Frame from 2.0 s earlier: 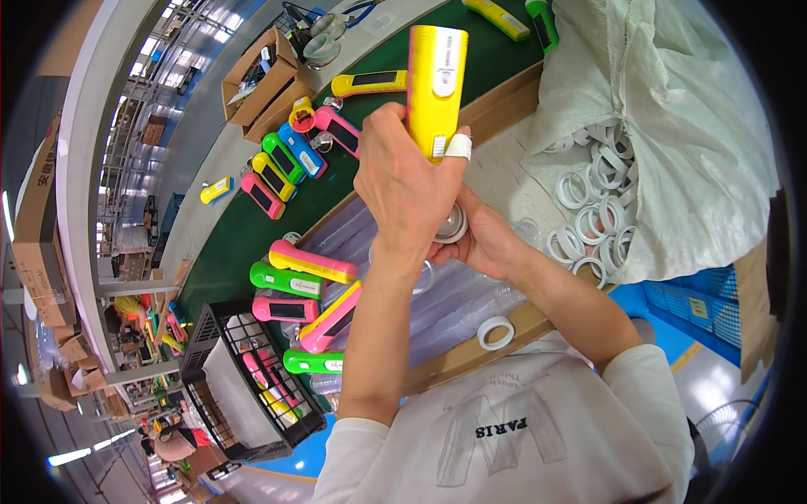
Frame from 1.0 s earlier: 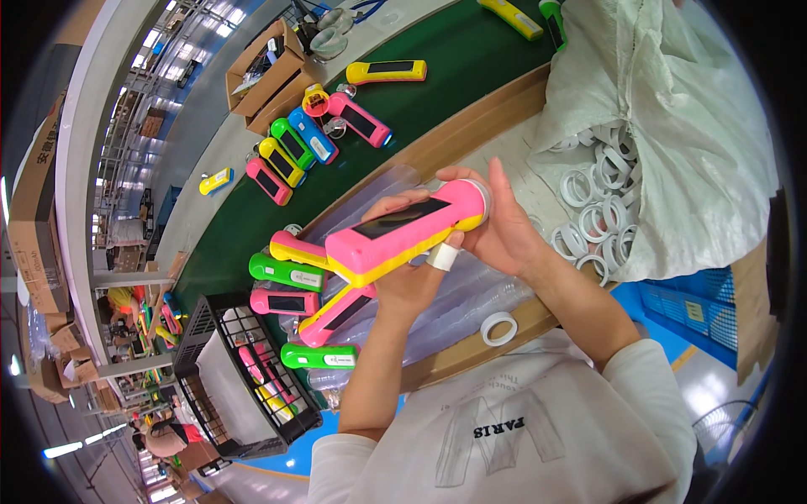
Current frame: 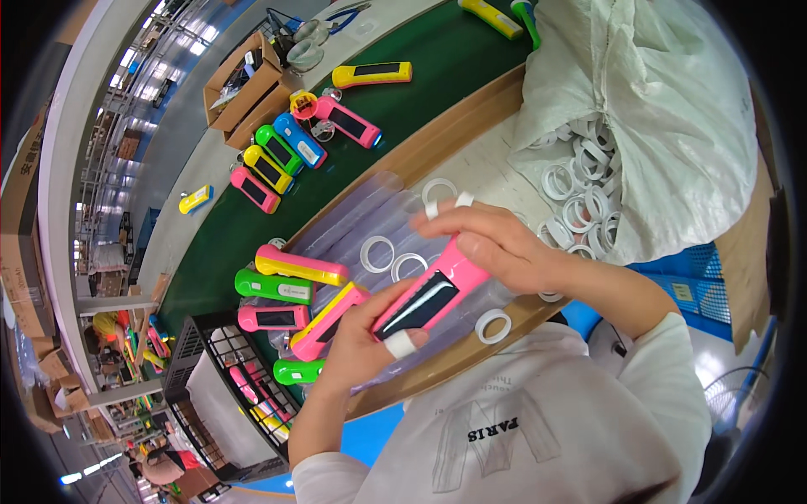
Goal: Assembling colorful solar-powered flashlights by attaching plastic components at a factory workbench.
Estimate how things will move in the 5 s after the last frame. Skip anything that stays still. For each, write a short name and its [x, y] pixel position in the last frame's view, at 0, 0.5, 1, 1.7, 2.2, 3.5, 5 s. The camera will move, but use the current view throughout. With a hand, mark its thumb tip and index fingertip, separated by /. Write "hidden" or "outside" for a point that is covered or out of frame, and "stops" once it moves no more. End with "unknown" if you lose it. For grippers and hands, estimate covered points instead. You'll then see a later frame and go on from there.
yellow and pink flashlight: [435, 290] [452, 236] [467, 226] [475, 45] stops
yellow and pink flashlight: [372, 74] [372, 74] [372, 74] [372, 74] [372, 74] [372, 74] [294, 116]
white plastic ring: hidden hidden [484, 168] [464, 22] stops
white plastic ring: hidden hidden hidden [528, 173] [465, 174] [494, 155] [453, 169]
clear plastic lens: hidden hidden hidden hidden hidden [468, 194] [453, 169]
left hand: [433, 337]/[418, 281] [450, 283]/[426, 230] [444, 253]/[460, 243] [437, 204]/[444, 173] [414, 221]/[424, 211] [461, 171]/[459, 173] [287, 132]/[287, 109]
right hand: [459, 219]/[427, 218] [479, 174]/[459, 193] [493, 151]/[462, 154] [523, 198]/[535, 180] [466, 196]/[456, 149] [497, 177]/[490, 123] [453, 198]/[449, 136]

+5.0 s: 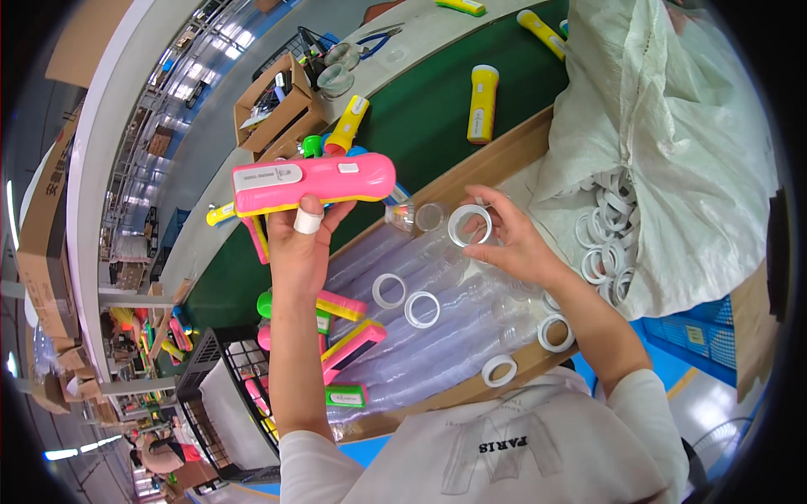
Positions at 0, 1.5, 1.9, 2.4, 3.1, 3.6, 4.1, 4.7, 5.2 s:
yellow and pink flashlight: [313, 181] [392, 350] [411, 399] [433, 361] [471, 288] [498, 341] [475, 249] [485, 125] [485, 125]
blue and pink flashlight: [395, 190] [395, 190] [395, 190] [395, 190] [395, 190] [395, 190] [395, 190] [390, 141] [426, 265]
white plastic ring: [469, 226] [490, 281] [475, 378] [482, 305] [483, 233] [519, 271] [485, 192] hidden hidden
white plastic ring: hidden hidden hidden hidden hidden [487, 245] [487, 245] [482, 232] [487, 224]
left hand: [307, 193]/[307, 163] [435, 358]/[396, 301] [423, 417]/[439, 368] [432, 371]/[419, 330] [469, 319]/[443, 276] [463, 372]/[507, 361] [459, 278]/[458, 257] [413, 162]/[403, 155] [383, 338]/[416, 313]
right hand: [467, 255]/[467, 192] [463, 293]/[454, 252] [462, 389]/[440, 355] [473, 301]/[437, 279] [486, 210]/[468, 210] [545, 262]/[529, 263] [533, 189]/[514, 193] [481, 257]/[483, 221] [479, 249]/[489, 185]

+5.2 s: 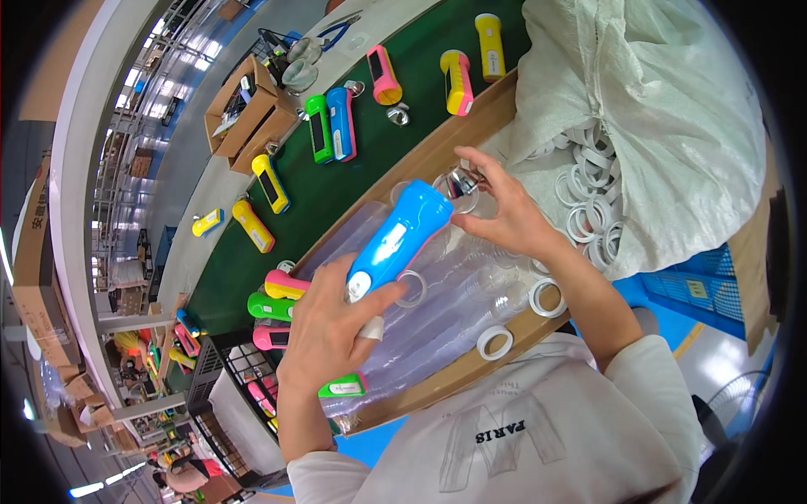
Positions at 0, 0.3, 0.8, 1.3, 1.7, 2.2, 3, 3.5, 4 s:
blue and pink flashlight: [400, 239] [373, 253] [404, 292] [433, 317] [447, 272] [439, 249] [500, 291] [457, 235] [425, 69]
blue and pink flashlight: [340, 123] [340, 123] [340, 123] [340, 123] [340, 123] [340, 123] [340, 123] [340, 123] [366, 81]
white plastic ring: [460, 192] [450, 211] [467, 253] [466, 225] [464, 205] [462, 182] [511, 209] [469, 169] [387, 68]
left hand: [369, 320]/[398, 290] [332, 318]/[364, 279] [360, 346]/[366, 286] [417, 360]/[407, 304] [428, 311]/[421, 267] [394, 261]/[442, 257] [494, 367]/[520, 310] [465, 283]/[463, 244] [390, 111]/[380, 97]
right hand: [458, 219]/[460, 153] [460, 238]/[447, 184] [468, 276]/[443, 227] [475, 282]/[450, 260] [460, 209]/[448, 235] [489, 169]/[460, 169] [547, 212]/[524, 213] [514, 192]/[519, 175] [549, 268]/[566, 248]

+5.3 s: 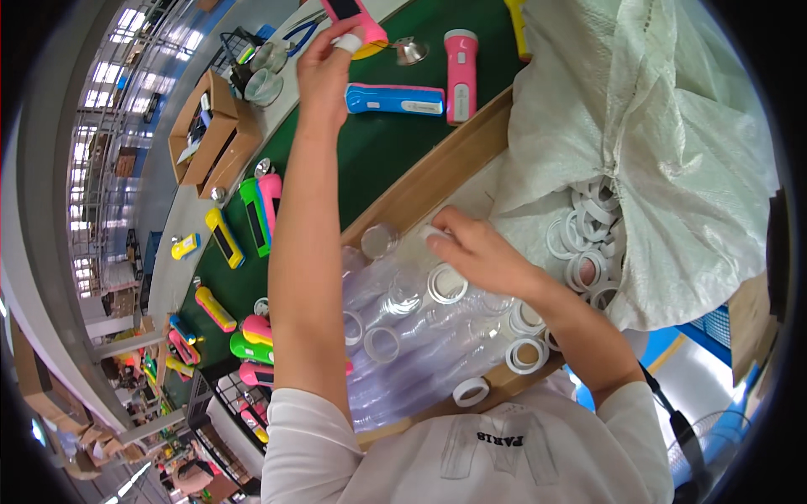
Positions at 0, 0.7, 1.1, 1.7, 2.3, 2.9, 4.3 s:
yellow and pink flashlight: [353, 19] [272, 399] [309, 374] [267, 348] [309, 416] [383, 423] [402, 378]
white plastic ring: [436, 238] [395, 217] [465, 200] [451, 241] [433, 360] [460, 336] [450, 281]
left hand: [354, 32]/[357, 23] [313, 477]/[308, 451] [348, 439]/[341, 418] [331, 385]/[318, 354] [392, 422]/[333, 399] [348, 488]/[326, 456] [401, 384]/[377, 366]
right hand: [433, 247]/[441, 230] [391, 250]/[386, 227] [452, 234]/[459, 208] [445, 279]/[432, 231] [427, 396]/[426, 354] [425, 369]/[421, 345] [428, 273]/[411, 299]

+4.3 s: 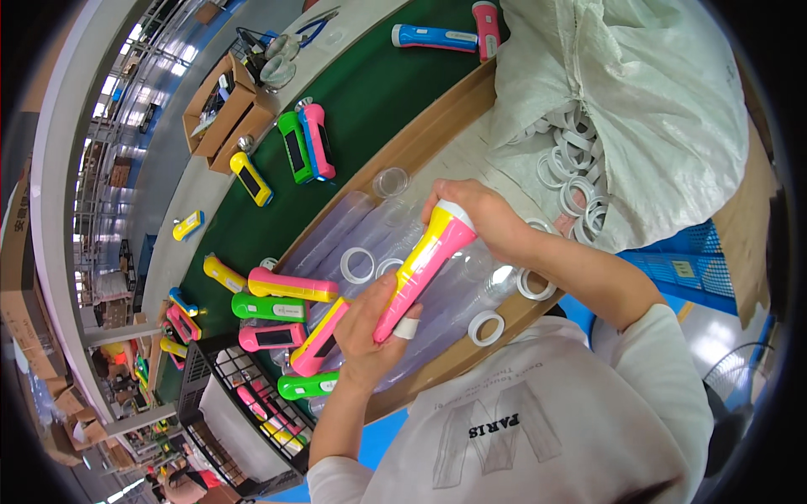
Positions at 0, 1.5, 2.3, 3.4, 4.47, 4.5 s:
yellow and pink flashlight: [424, 270] [442, 251] [445, 30] stops
blue and pink flashlight: [317, 141] [317, 141] [317, 141] [315, 119] [354, 313] [356, 316]
white plastic ring: [455, 214] [460, 202] [424, 9] stops
white plastic ring: hidden hidden [446, 212] [434, 185] [435, 239] [436, 240]
left hand: [417, 309]/[394, 280] [470, 303]/[446, 267] [380, 207]/[382, 198] [319, 148]/[301, 126] [348, 361]/[339, 301] [348, 364]/[345, 304]
right hand: [439, 182]/[423, 217] [476, 195]/[456, 180] [455, 237]/[450, 204] [442, 213]/[431, 160] [455, 265]/[431, 219] [456, 268]/[430, 223]

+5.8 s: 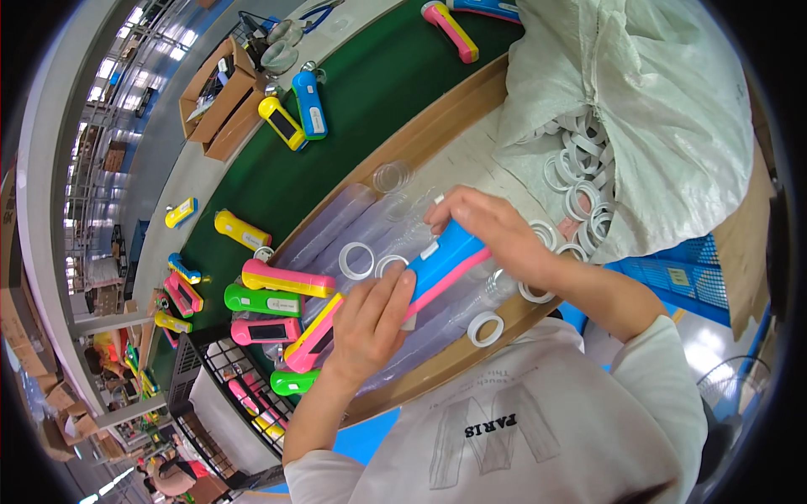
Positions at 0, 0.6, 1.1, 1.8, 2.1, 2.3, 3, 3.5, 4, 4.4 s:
blue and pink flashlight: [441, 267] [413, 262] [459, 257] [473, 275] [502, 300] [506, 310] [471, 243] [416, 58] stops
white plastic ring: hidden [448, 205] [459, 194] [477, 215] [505, 228] [510, 235] [477, 190] [390, 35] stops
white plastic ring: hidden hidden hidden hidden hidden hidden hidden hidden [507, 182] [436, 187]
left hand: [404, 306]/[408, 269] [414, 301]/[394, 264] [455, 292]/[458, 265] [469, 310]/[463, 277] [461, 338]/[518, 318] [447, 349]/[522, 323] [433, 249]/[465, 245] [394, 188]/[384, 177] [381, 209]/[381, 200] [394, 192]/[388, 182]
right hand: [459, 213]/[441, 228] [436, 177]/[414, 201] [474, 168]/[452, 164] [488, 205]/[484, 192] [528, 220]/[499, 201] [557, 225]/[531, 232] [504, 174]/[489, 176] [531, 148]/[545, 123] [507, 201]/[514, 191] [455, 166]/[432, 186]

